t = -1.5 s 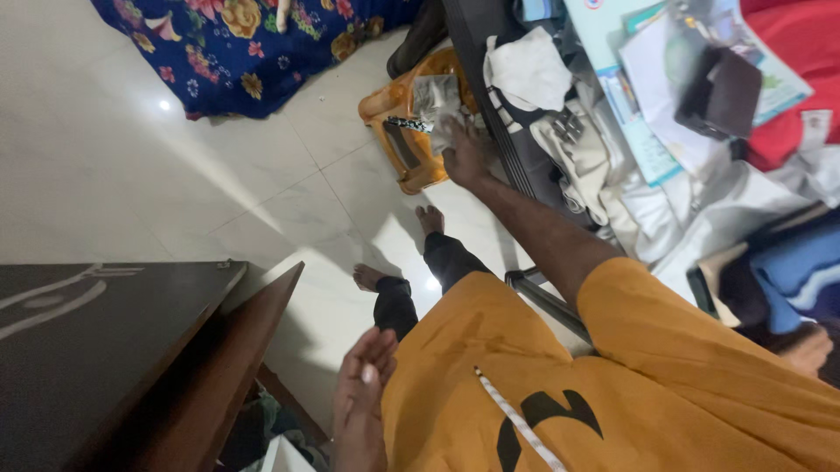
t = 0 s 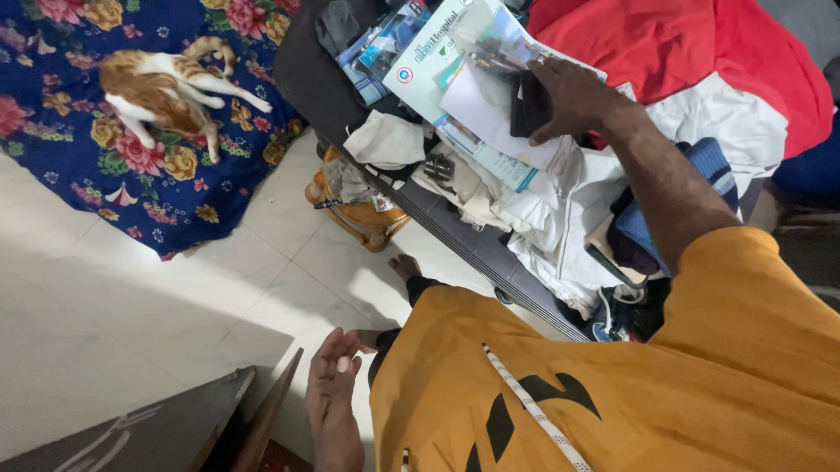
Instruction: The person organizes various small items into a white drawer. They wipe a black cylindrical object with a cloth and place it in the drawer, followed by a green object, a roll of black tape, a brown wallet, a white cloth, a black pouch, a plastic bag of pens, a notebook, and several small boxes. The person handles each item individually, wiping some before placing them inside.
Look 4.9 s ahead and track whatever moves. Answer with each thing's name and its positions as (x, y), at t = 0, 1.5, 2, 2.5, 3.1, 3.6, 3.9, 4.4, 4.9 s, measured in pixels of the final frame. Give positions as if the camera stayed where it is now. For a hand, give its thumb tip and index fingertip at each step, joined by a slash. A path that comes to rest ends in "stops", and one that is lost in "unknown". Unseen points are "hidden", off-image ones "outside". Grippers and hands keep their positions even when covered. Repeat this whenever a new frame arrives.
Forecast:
brown leather wallet: (533, 104) (324, 303) outside outside outside outside outside outside outside
left hand: (347, 361)/(340, 332) (303, 362)/(256, 308) outside outside outside outside outside outside outside
right hand: (536, 145)/(533, 59) (336, 294)/(300, 221) outside outside outside outside outside outside outside

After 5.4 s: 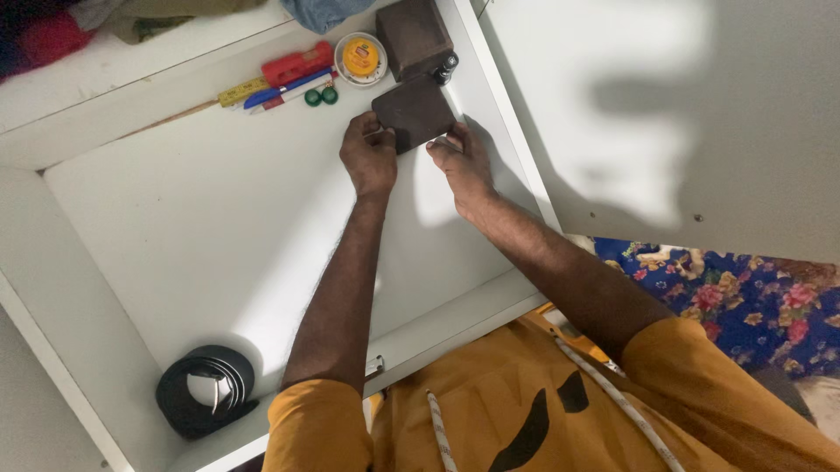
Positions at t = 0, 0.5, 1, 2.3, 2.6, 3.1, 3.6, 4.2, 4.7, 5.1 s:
brown leather wallet: (413, 113) (425, 115) (427, 117) (241, 100) (243, 101) (239, 70) stops
left hand: (389, 132)/(374, 116) (396, 134)/(381, 116) (400, 134)/(377, 116) (220, 113)/(192, 102) (267, 131)/(240, 108) (474, 252)/(466, 209) (605, 349)/(612, 320) (710, 374)/(721, 350) (760, 387)/(773, 371) (748, 383)/(758, 362)
right hand: (433, 148)/(447, 124) (443, 151)/(463, 120) (442, 153)/(450, 138) (387, 205)/(380, 194) (387, 211)/(381, 196) (486, 257)/(490, 213) (617, 326)/(628, 296) (689, 369)/(701, 349) (737, 400)/(769, 400) (737, 388)/(786, 388)

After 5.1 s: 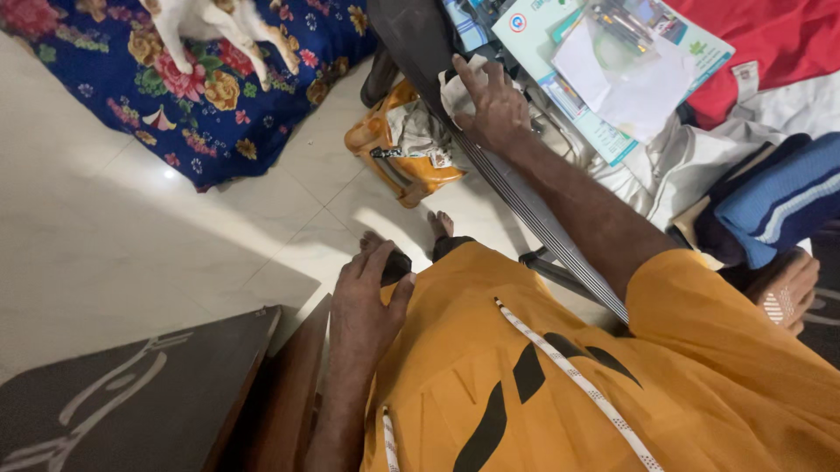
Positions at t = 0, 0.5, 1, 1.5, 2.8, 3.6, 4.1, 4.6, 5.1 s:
folded white cloth mask: (462, 89) (485, 93) (472, 105) (288, 304) outside outside outside hidden hidden
left hand: (411, 282)/(388, 246) (402, 278)/(376, 241) (404, 278)/(373, 241) (287, 312)/(285, 276) outside outside outside outside (208, 380)/(179, 386)
right hand: (459, 122)/(460, 58) (494, 106)/(497, 70) (473, 106)/(484, 63) (334, 346)/(296, 286) outside outside outside (260, 266)/(246, 238) (325, 111)/(327, 54)

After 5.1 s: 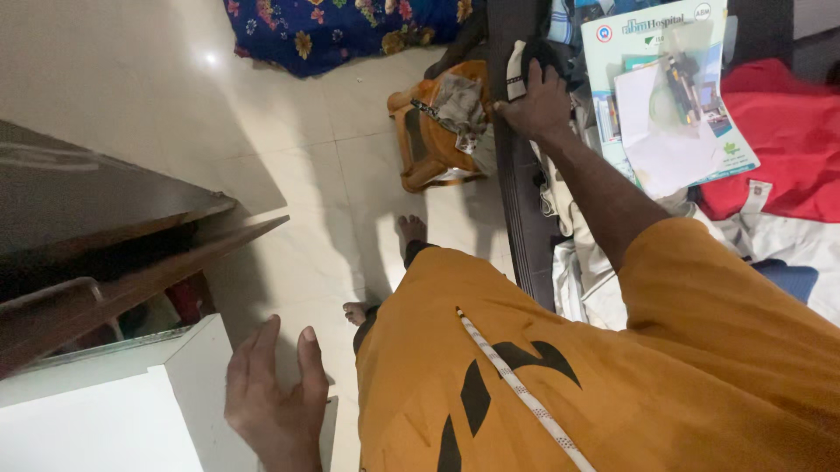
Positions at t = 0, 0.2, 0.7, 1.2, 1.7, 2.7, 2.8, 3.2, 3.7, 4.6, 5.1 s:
black and striped cloth masks: (537, 66) (534, 70) (518, 59) (189, 360) outside outside outside outside outside stops
clear plastic bag of pens: (682, 92) (682, 92) (682, 92) (682, 92) (682, 92) (682, 92) (682, 92) (682, 92) (682, 92) (682, 92) (703, 132)
left hand: (306, 332)/(273, 324) (315, 320)/(285, 310) (318, 322)/(286, 306) (186, 470)/(161, 395) outside outside outside outside outside (430, 336)/(421, 307) (465, 303)/(453, 278)
right hand: (499, 107)/(539, 57) (507, 104)/(534, 55) (526, 64)/(528, 50) (251, 426)/(194, 422) outside outside outside outside outside (622, 166)/(639, 144) (681, 151)/(749, 120)

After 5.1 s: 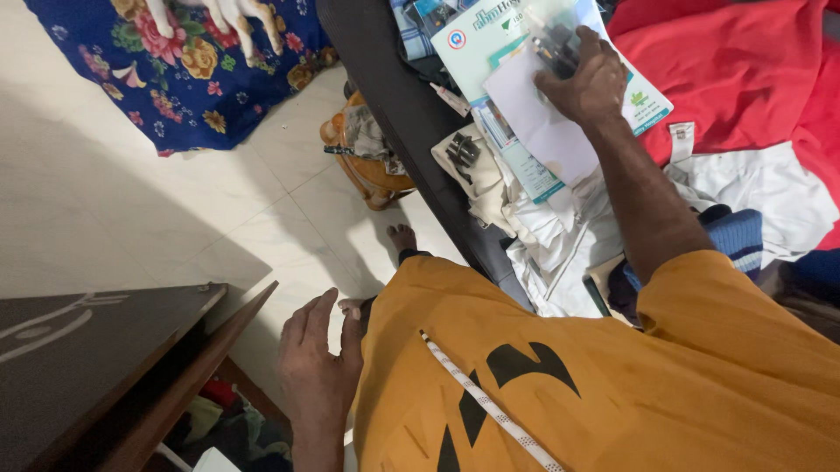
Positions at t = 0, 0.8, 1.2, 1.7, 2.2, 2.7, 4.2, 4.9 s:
clear plastic bag of pens: (558, 50) (508, 36) (170, 397) outside outside outside outside outside
left hand: (352, 312)/(333, 294) (347, 320)/(317, 294) (263, 369)/(259, 316) outside outside outside outside outside
right hand: (540, 78)/(587, 24) (515, 65)/(528, 8) (268, 372)/(197, 337) outside outside outside outside outside

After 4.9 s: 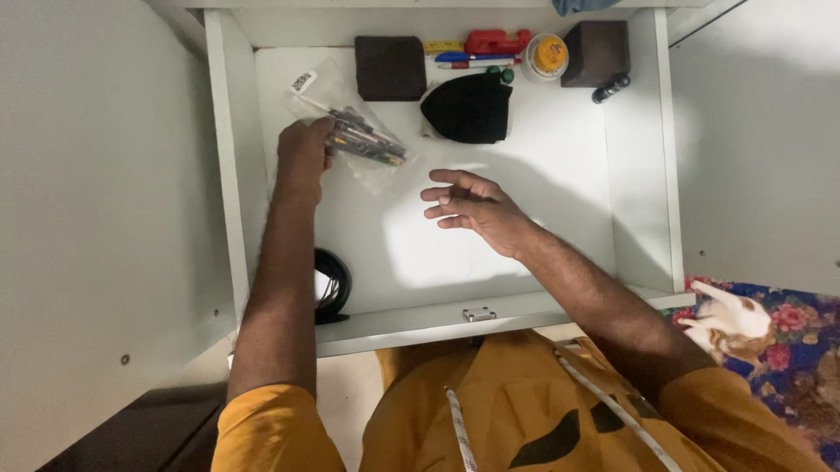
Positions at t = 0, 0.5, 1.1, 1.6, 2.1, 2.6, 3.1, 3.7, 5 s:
clear plastic bag of pens: (354, 131) (318, 117) (281, 89) (275, 98) (275, 98) (275, 98) hidden hidden hidden
left hand: (328, 120)/(331, 133) (300, 99)/(273, 88) (307, 129)/(291, 96) (318, 107)/(320, 74) (322, 104)/(323, 64) (438, 160)/(435, 126) (621, 309)/(634, 288) outside/(745, 455) outside
right hand: (445, 198)/(434, 175) (467, 207)/(454, 193) (467, 209)/(457, 196) (467, 211)/(457, 197) (475, 211)/(463, 196) (513, 239)/(501, 210) (667, 325)/(651, 293) outside/(738, 457) outside

